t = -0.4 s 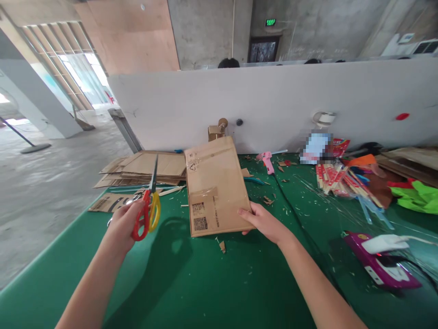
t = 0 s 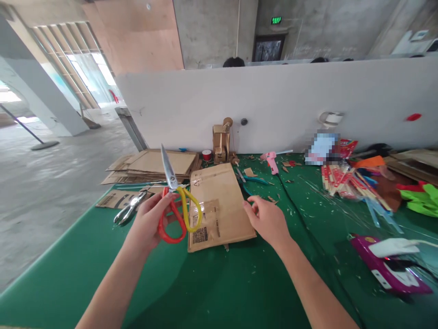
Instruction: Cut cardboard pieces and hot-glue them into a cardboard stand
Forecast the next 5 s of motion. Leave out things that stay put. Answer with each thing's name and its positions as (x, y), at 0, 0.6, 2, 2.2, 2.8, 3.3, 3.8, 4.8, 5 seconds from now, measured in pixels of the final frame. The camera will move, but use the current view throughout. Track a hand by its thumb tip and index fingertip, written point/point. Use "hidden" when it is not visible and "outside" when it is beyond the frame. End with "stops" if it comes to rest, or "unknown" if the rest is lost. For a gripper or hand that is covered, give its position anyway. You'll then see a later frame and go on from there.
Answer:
brown cardboard sheet with QR codes: (219, 206) (216, 202) (223, 193) (223, 194) (214, 176) (210, 184) (154, 159) (174, 160) (172, 160)
scissors with red and yellow handles: (177, 196) (247, 194) (283, 195) (286, 193) (250, 190) (251, 190) (242, 205) (238, 208) (236, 209)
left hand: (174, 193)/(176, 193) (218, 215)/(212, 200) (188, 195)/(194, 194) (199, 204)/(199, 196) (204, 206)/(203, 196) (195, 204)/(195, 195) (169, 187)/(171, 182) (182, 191)/(181, 186) (182, 190)/(181, 186)
right hand: (244, 204)/(246, 210) (229, 212)/(239, 212) (254, 196)/(259, 193) (256, 193)/(261, 194) (230, 205)/(237, 207) (237, 204)/(238, 200) (243, 221)/(248, 218) (237, 226)/(246, 220) (237, 229)/(244, 220)

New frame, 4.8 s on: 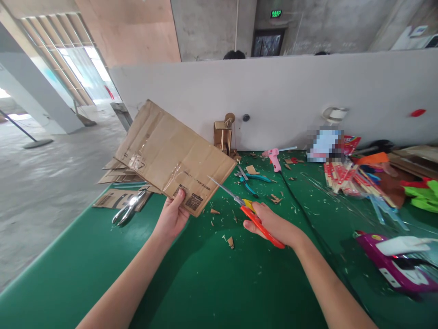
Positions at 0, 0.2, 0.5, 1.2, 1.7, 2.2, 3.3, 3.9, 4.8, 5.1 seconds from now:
brown cardboard sheet with QR codes: (175, 157) (173, 158) (178, 161) (191, 170) (207, 166) (202, 163) (182, 162) (180, 159) stops
scissors with red and yellow handles: (245, 207) (244, 209) (244, 208) (247, 205) (261, 203) (259, 206) (233, 201) stops
left hand: (184, 190)/(183, 185) (185, 189)/(183, 185) (189, 192)/(187, 187) (197, 193)/(198, 190) (206, 183)/(207, 180) (207, 186)/(207, 184) (186, 183)/(186, 181) (188, 184)/(187, 181) stops
right hand: (243, 226)/(251, 220) (242, 229)/(250, 219) (241, 227)/(249, 220) (243, 220)/(254, 220) (259, 211)/(259, 221) (257, 217)/(262, 224) (232, 217)/(244, 215) stops

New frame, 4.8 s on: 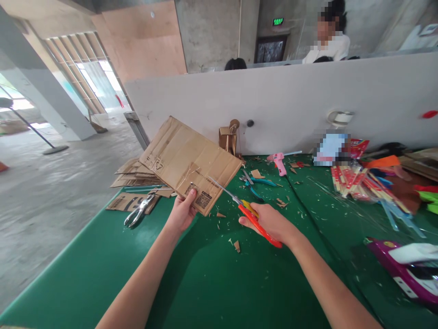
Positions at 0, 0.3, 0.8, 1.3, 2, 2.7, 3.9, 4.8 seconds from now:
brown cardboard sheet with QR codes: (190, 164) (190, 163) (192, 164) (190, 163) (189, 160) (190, 163) (187, 156) (191, 153)

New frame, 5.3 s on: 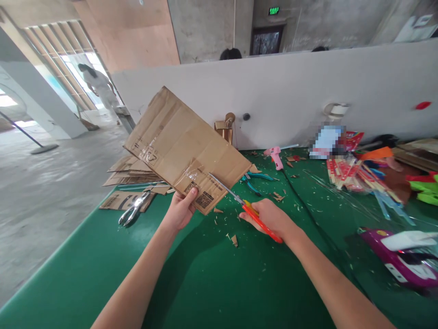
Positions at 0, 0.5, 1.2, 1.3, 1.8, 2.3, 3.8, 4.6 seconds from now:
brown cardboard sheet with QR codes: (186, 149) (185, 151) (190, 150) (192, 151) (193, 152) (188, 153) (204, 139) (208, 138)
scissors with red and yellow handles: (245, 206) (243, 205) (245, 206) (244, 206) (243, 204) (239, 208) (248, 185) (247, 188)
left hand: (198, 190)/(198, 185) (192, 186)/(192, 182) (195, 188)/(196, 183) (196, 188)/(197, 184) (198, 189)/(199, 185) (186, 184)/(189, 180) (203, 156)/(200, 156) (207, 157)/(204, 157)
right hand: (239, 215)/(259, 221) (238, 219)/(257, 220) (239, 218)/(247, 219) (239, 217)/(250, 220) (236, 215)/(257, 222) (231, 219)/(253, 223) (249, 188)/(243, 206) (238, 196)/(251, 203)

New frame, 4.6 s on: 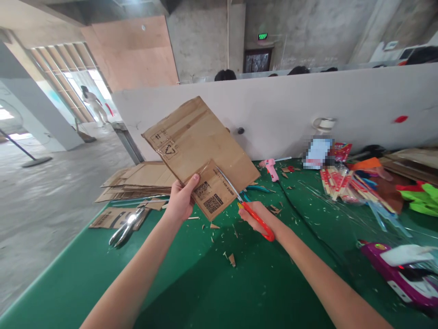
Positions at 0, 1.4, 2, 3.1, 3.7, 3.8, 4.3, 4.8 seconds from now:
brown cardboard sheet with QR codes: (202, 155) (168, 142) (188, 154) (193, 154) (143, 144) (153, 144) (177, 153) (208, 170)
scissors with red and yellow handles: (243, 203) (238, 208) (238, 204) (242, 204) (242, 204) (236, 204) (233, 220) (233, 220)
left hand: (201, 175)/(199, 174) (165, 160)/(161, 158) (189, 171)/(185, 169) (189, 172)/(186, 168) (153, 158)/(145, 156) (156, 161)/(149, 157) (168, 165)/(164, 160) (196, 182)/(196, 178)
right hand: (234, 212)/(248, 219) (241, 216)/(240, 230) (238, 209)/(238, 224) (241, 210)/(245, 226) (237, 217)/(242, 219) (234, 217)/(241, 207) (231, 182)/(235, 174) (224, 177)/(220, 173)

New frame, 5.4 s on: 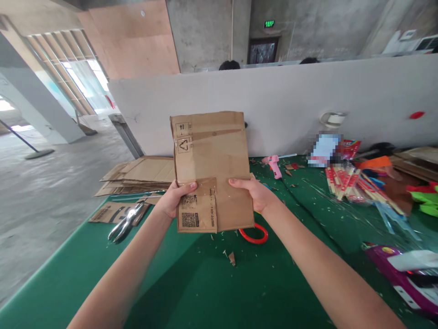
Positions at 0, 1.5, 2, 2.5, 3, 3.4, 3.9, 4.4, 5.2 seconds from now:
brown cardboard sheet with QR codes: (212, 171) (201, 154) (203, 154) (201, 155) (201, 156) (200, 156) (197, 154) (205, 148) (199, 129)
left hand: (199, 185)/(199, 180) (203, 181)/(178, 162) (202, 178)/(182, 164) (201, 178)/(177, 165) (200, 175)/(181, 167) (200, 174)/(180, 167) (198, 172)/(181, 167) unknown
right hand: (229, 181)/(223, 176) (214, 182)/(210, 176) (216, 182)/(213, 174) (211, 183)/(207, 178) (213, 185)/(207, 178) (211, 185)/(207, 177) (210, 186)/(204, 178) (218, 173)/(214, 166) (239, 152)/(254, 139)

